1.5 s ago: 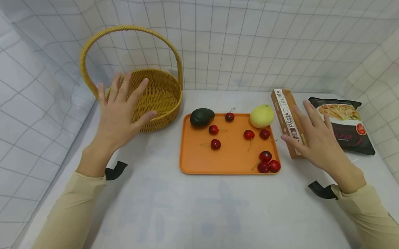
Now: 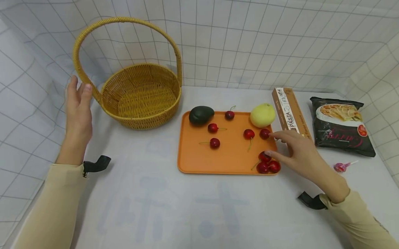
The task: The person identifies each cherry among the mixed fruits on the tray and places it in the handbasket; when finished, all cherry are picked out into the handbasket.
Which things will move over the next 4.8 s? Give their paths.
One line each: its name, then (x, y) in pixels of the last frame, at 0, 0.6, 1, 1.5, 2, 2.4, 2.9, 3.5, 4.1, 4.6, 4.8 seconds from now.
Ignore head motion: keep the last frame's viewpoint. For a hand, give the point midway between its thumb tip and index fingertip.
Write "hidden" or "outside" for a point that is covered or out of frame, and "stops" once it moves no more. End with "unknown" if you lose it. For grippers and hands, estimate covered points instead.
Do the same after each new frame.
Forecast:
red cherry: (264, 157) (266, 155) (264, 155) (261, 145) (240, 127) (207, 108) (178, 90) (156, 90) stops
left hand: (77, 81) (100, 94) stops
right hand: (262, 145) (258, 153) (256, 154) (251, 147) (230, 128) (196, 110) (166, 94) (176, 95) (208, 96) (221, 108) (217, 113)

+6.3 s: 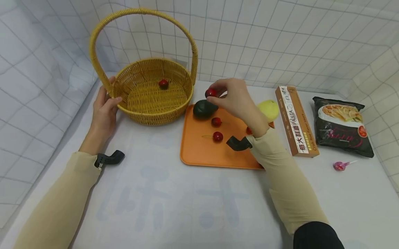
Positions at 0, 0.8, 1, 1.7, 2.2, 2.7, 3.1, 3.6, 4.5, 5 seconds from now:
red cherry: (211, 93) (128, 99) stops
red cherry: (216, 122) (216, 122) (216, 122) (216, 122) (216, 122) (214, 123) (212, 124) (214, 120) (207, 111) (175, 96)
right hand: (201, 96) (197, 94) (206, 100) (218, 110) (212, 121) (210, 125) (212, 126) (213, 124) (206, 115) (175, 100)

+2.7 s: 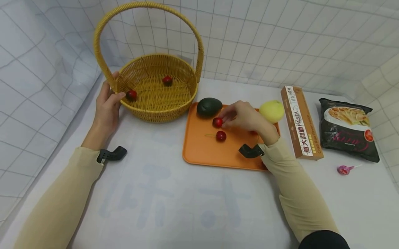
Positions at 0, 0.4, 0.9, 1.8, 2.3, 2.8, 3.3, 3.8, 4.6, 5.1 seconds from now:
red cherry: (218, 122) (216, 123) (218, 119) (211, 110) (179, 94) (156, 89) stops
red cherry: (221, 136) (221, 136) (221, 136) (221, 136) (221, 136) (221, 136) (221, 136) (220, 135) (206, 122) (188, 96)
right hand: (214, 124) (216, 125) (217, 123) (210, 113) (179, 98) (190, 108) (209, 124) (214, 135) (201, 126) (181, 99)

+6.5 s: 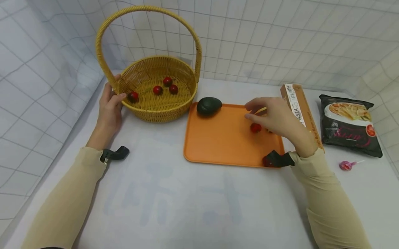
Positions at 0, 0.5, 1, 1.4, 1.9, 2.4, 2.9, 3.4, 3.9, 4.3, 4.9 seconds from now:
red cherry: (256, 127) (254, 128) (241, 132) (229, 134) (225, 135) (222, 126) (193, 92) (159, 99) stops
right hand: (240, 114) (248, 123) (234, 130) (221, 134) (218, 136) (216, 127) (185, 93) (169, 91) (199, 104) (222, 114) (255, 123)

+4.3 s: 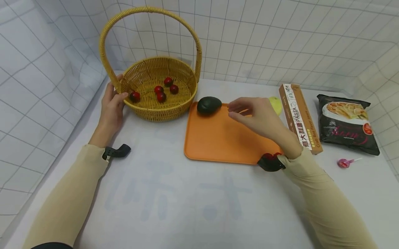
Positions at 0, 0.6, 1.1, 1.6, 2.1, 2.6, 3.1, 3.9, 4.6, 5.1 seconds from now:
red cherry: (271, 126) (271, 126) (271, 126) (259, 131) (241, 139) (235, 148) (236, 148) (230, 142) (181, 97) (149, 96)
right hand: (222, 113) (254, 121) (272, 126) (258, 132) (241, 141) (229, 150) (227, 151) (222, 146) (173, 99) (149, 100)

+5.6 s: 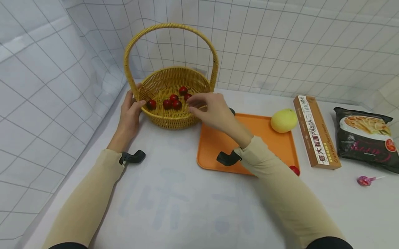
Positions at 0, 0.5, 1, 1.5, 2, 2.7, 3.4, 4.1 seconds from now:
red cherry: (282, 171) (282, 171) (282, 171) (282, 171) (282, 171) (276, 161) (272, 156) (248, 146)
right hand: (182, 107) (216, 122) (241, 137) (261, 151) (271, 164) (267, 163) (264, 156) (241, 149)

